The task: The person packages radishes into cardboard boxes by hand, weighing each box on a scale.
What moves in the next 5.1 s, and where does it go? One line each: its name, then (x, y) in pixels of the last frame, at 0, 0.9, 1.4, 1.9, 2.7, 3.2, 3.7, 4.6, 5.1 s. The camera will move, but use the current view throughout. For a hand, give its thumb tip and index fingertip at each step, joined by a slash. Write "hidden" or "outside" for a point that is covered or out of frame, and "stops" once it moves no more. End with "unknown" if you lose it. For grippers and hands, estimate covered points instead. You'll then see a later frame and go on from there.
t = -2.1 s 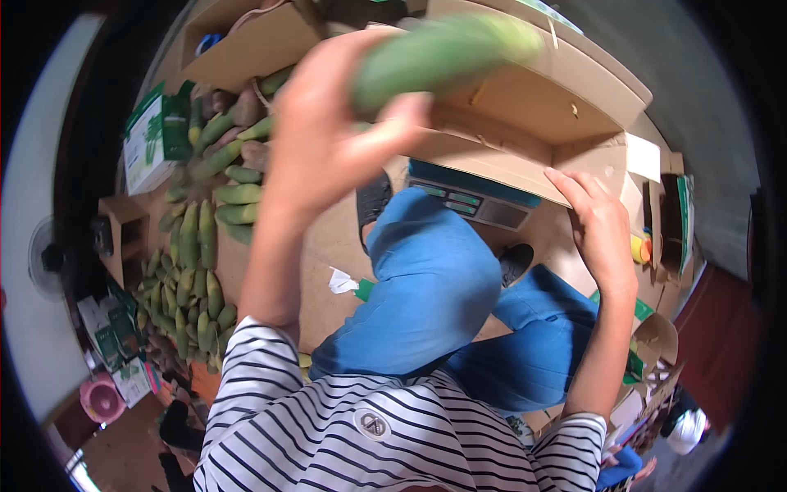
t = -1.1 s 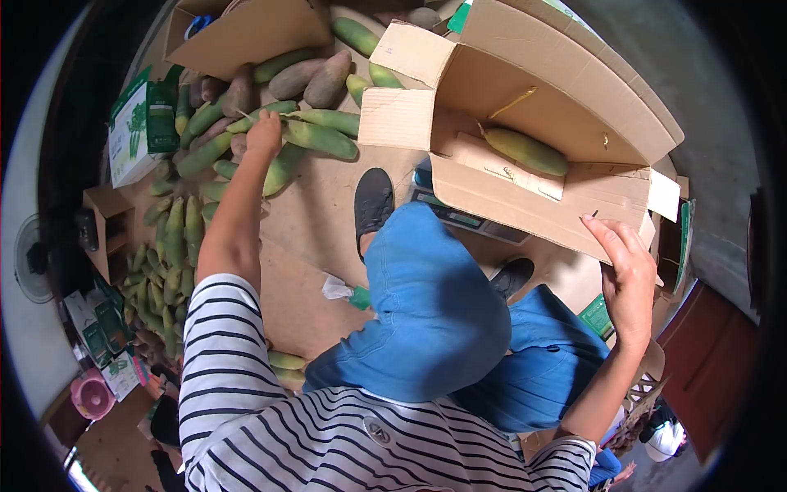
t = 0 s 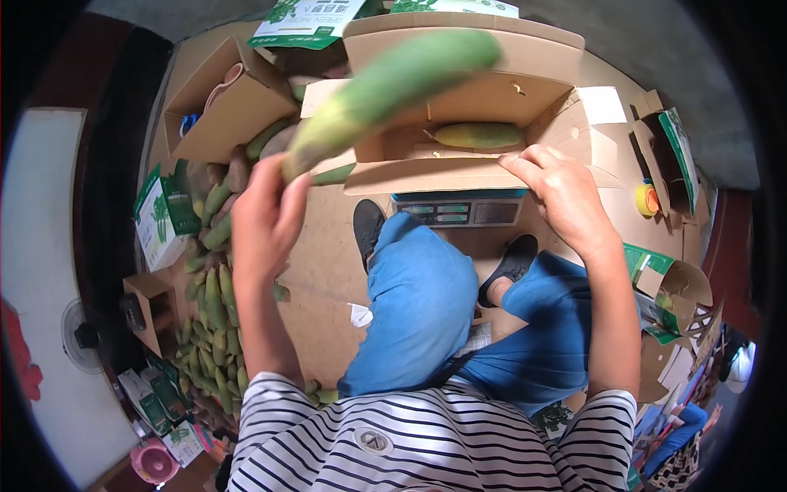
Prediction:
green radish: (391, 92) (457, 156) (457, 156) (457, 156) hidden hidden hidden hidden hidden
green radish: hidden (294, 214) (319, 214) (289, 185) (461, 138) stops
green radish: (332, 176) (332, 176) (332, 176) (332, 176) (325, 174) (334, 205) (338, 215) (431, 75) (418, 120)
open green and white cardboard box: (467, 123) (436, 116) (438, 116) (449, 123) (445, 115) (442, 110) (439, 104) (461, 115) (434, 117)
left hand: (307, 174)/(296, 163) (301, 237)/(285, 237) (330, 226)/(323, 235) (299, 237)/(283, 213) (344, 191)/(335, 171) (332, 200)/(321, 199) (321, 217)/(318, 211) (388, 125)/(350, 66) (290, 254)/(285, 253)
right hand: (538, 185)/(511, 161) (543, 179)/(503, 148) (543, 180)/(501, 150) (543, 186)/(510, 157) (544, 179)/(506, 149) (554, 179)/(505, 146) (547, 182)/(499, 146) (548, 183)/(509, 153) (548, 175)/(504, 144)

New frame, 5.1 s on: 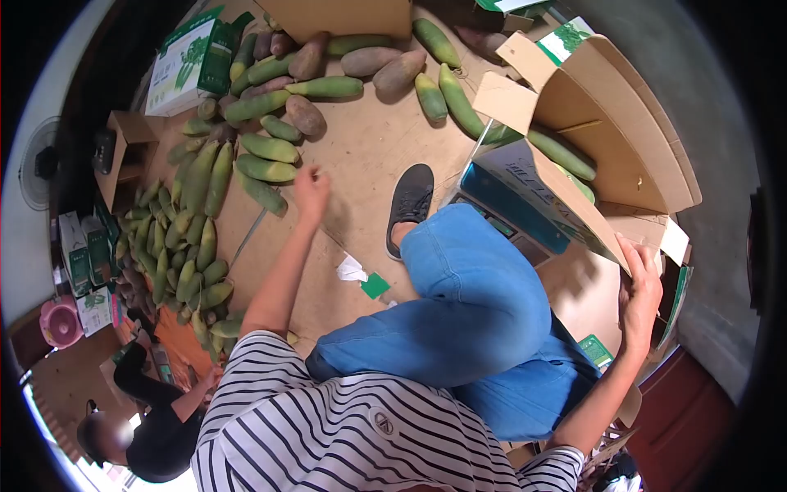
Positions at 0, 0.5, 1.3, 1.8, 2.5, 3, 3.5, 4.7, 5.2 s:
green radish: (267, 169) (266, 168) (532, 95) (573, 188) stops
green radish: (269, 148) (269, 148) (269, 148) (269, 148) (265, 153) (351, 156) (351, 156) (358, 148) (363, 171)
green radish: (262, 193) (262, 193) (262, 193) (262, 193) (262, 193) (256, 180) (295, 183) (577, 174) (577, 174)
open green and white cardboard box: (584, 166) (573, 167) (604, 174) (587, 169) (580, 166) (576, 167) (596, 169) (603, 165) (600, 172)
left hand: (323, 174)/(316, 169) (283, 164)/(286, 172) (483, 176)/(468, 96) (396, 168)/(389, 151) (292, 162)/(295, 152) (279, 185)/(255, 183) (301, 183)/(305, 190) (365, 164)/(374, 149) (357, 185)/(361, 160)

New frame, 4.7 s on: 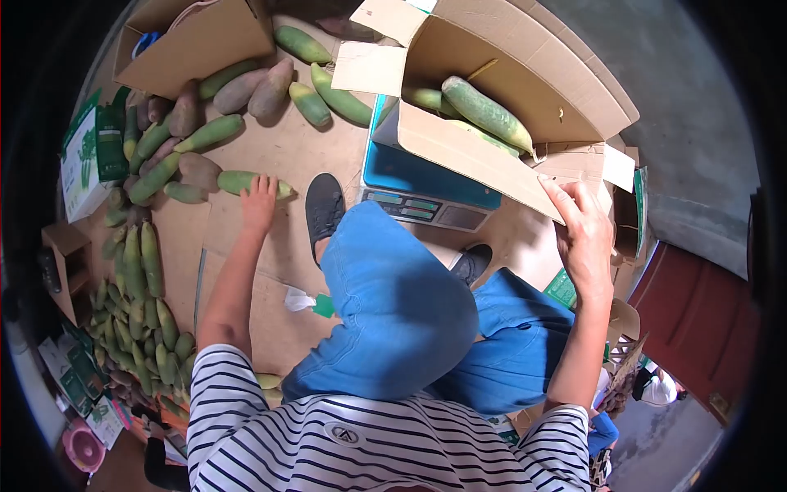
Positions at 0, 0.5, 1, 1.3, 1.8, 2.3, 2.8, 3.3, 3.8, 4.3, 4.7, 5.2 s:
green radish: (255, 184) (262, 208) (221, 177) (592, 157) (650, 292) (565, 177) hidden hidden hidden hidden hidden hidden
open green and white cardboard box: (498, 111) (496, 120) (516, 125) (539, 139) (566, 192) (573, 209) (567, 221) (557, 224) (557, 218) (559, 223) stops
left hand: (268, 196)/(271, 177) (264, 222)/(258, 197) (143, 367)/(74, 217) (579, 164)/(598, 120) (680, 274)/(701, 240) (536, 192)/(552, 131) (583, 208)/(575, 162) (565, 211)/(565, 173) (561, 209)/(563, 166) (562, 211)/(566, 170) (564, 214)/(569, 173) (557, 213)/(563, 171)
right hand: (566, 221)/(546, 179) (568, 227)/(550, 198) (565, 226)/(560, 207) (567, 223)/(566, 207) (572, 215)/(581, 199) (623, 230)/(631, 218) outside outside outside outside outside outside

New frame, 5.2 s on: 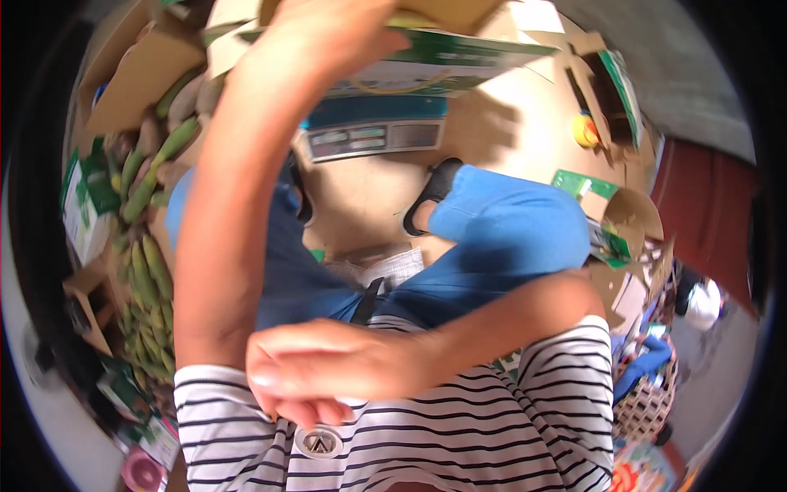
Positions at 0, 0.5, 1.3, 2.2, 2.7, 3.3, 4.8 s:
open green and white cardboard box: (406, 49) (457, 48) (449, 44) (452, 39) (464, 34) (460, 34) (425, 37)
left hand: (387, 42)/(369, 6) (408, 44)/outside (388, 44)/(391, 13) (402, 51)/(401, 13) (409, 50)/(409, 16) (406, 54)/(405, 16) (368, 28)/outside
right hand: (250, 368)/(277, 407) (235, 260)/(227, 276) (157, 255)/(179, 256) (618, 181)/(612, 177) (594, 216)/(595, 221) (582, 238)/(584, 244) (471, 344)/(474, 340)

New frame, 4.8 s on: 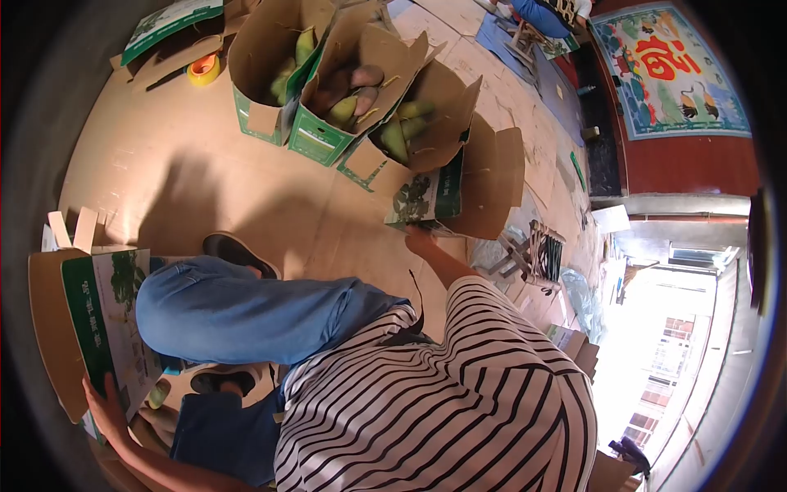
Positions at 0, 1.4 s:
right hand: (407, 236)/(406, 227) (509, 196)/(516, 201)

